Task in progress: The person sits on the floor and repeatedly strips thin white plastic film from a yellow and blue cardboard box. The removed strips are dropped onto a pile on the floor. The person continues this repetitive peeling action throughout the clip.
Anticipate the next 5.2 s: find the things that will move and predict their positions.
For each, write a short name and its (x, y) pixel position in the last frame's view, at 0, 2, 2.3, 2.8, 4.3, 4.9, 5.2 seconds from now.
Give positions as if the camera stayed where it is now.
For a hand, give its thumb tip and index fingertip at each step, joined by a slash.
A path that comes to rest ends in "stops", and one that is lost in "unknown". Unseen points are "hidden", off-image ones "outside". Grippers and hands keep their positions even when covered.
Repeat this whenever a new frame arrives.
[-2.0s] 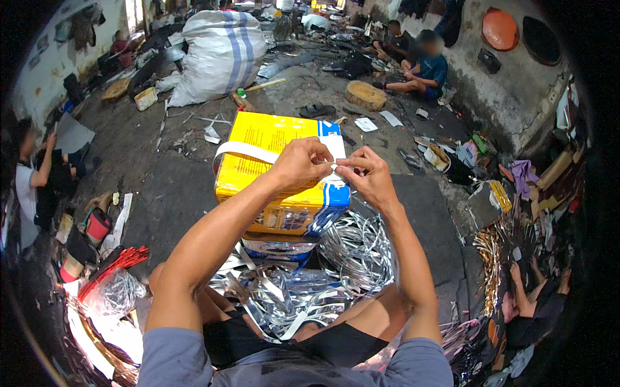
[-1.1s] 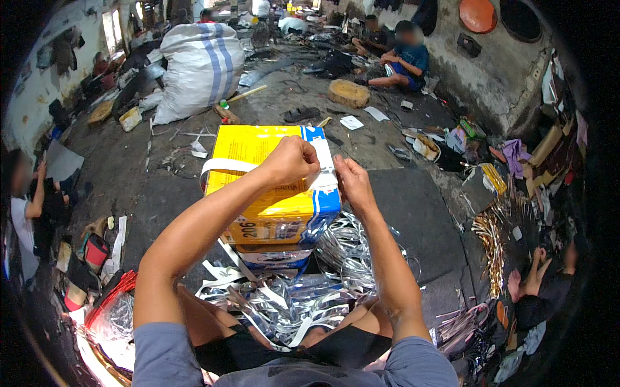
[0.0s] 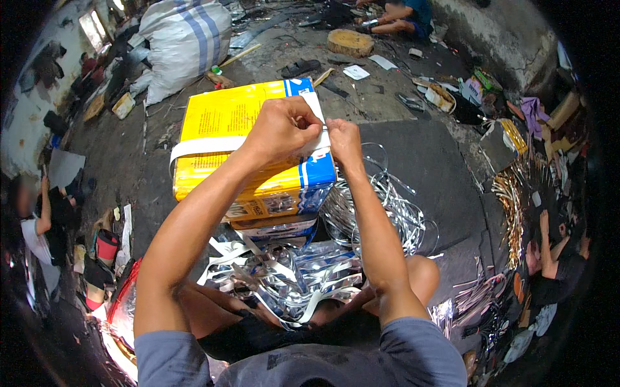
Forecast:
white and silver plastic strip: (221, 144) (369, 180) hidden hidden hidden hidden hidden
white and silver plastic strip: hidden hidden hidden hidden (219, 135) (206, 134) (209, 136)
left hand: (315, 127)/(313, 125) (322, 155)/(334, 130) (322, 173)/(340, 157) (288, 277)/(296, 263) (184, 137)/(181, 90) (304, 130)/(301, 120) (307, 133)/(305, 128)
right hand: (326, 118)/(324, 130) (388, 219)/(391, 226) (307, 236)/(314, 233) (273, 280)/(281, 268) (303, 126)/(307, 113) (316, 131)/(317, 119) (320, 135)/(319, 124)

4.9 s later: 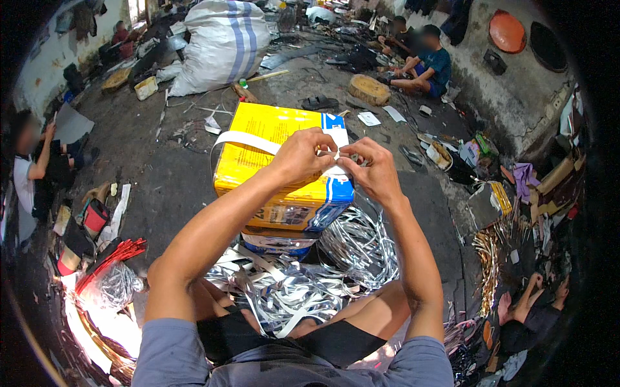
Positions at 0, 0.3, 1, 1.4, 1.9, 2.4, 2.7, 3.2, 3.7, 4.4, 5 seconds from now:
white and silver plastic strip: (248, 139) (251, 141) (252, 141) (251, 144) (253, 145) (255, 153) (332, 203) (333, 223) (349, 242) hidden hidden
white and silver plastic strip: hidden hidden hidden hidden hidden hidden hidden hidden hidden (282, 271) (240, 194)
left hand: (333, 160)/(331, 151) (334, 162)/(332, 158) (332, 156)/(329, 155) (342, 157)/(337, 155) (346, 157)/(343, 156) (341, 156)/(340, 155) (343, 158)/(343, 157) (343, 162)/(345, 160) (346, 170)/(349, 164) (273, 281)/(302, 254) (194, 170)/(185, 179)
right hand: (342, 163)/(344, 153) (344, 167)/(345, 157) (344, 153)/(348, 154) (352, 148)/(350, 162) (361, 133)/(351, 149) (336, 183)/(334, 188) (329, 234)/(330, 238) (333, 240)/(342, 244) (361, 254)/(359, 261) (280, 273)/(282, 274) (321, 232)/(329, 227)

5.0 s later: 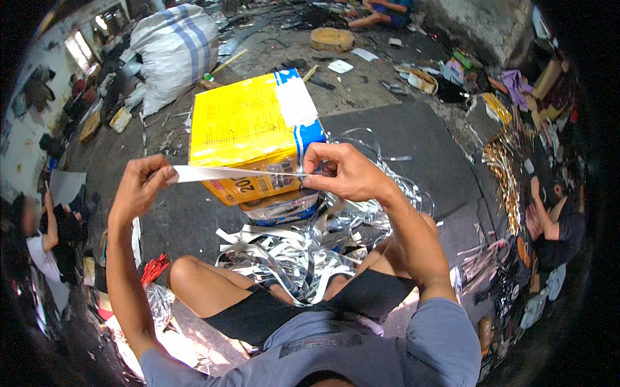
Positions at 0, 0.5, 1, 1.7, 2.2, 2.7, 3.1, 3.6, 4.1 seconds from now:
white and silver plastic strip: (218, 173) (214, 129) (220, 124) (200, 134) (214, 132) (217, 130) (217, 130) (219, 128) (223, 132)
left hand: (173, 168)/(169, 180) (155, 125)/(150, 131) (157, 132)/(157, 121) (271, 116)/(268, 117) (296, 107)/(294, 102) (300, 114)/(297, 112) (300, 111)/(298, 110) (298, 107)/(298, 105) (309, 107)/(307, 106)
right hand: (306, 182)/(313, 175) (310, 147)/(309, 149) (294, 115)/(300, 124) (296, 114)/(303, 88) (303, 104)/(303, 98) (312, 112)/(310, 105) (313, 109)/(312, 104) (309, 103)/(317, 99) (321, 103)/(321, 115)

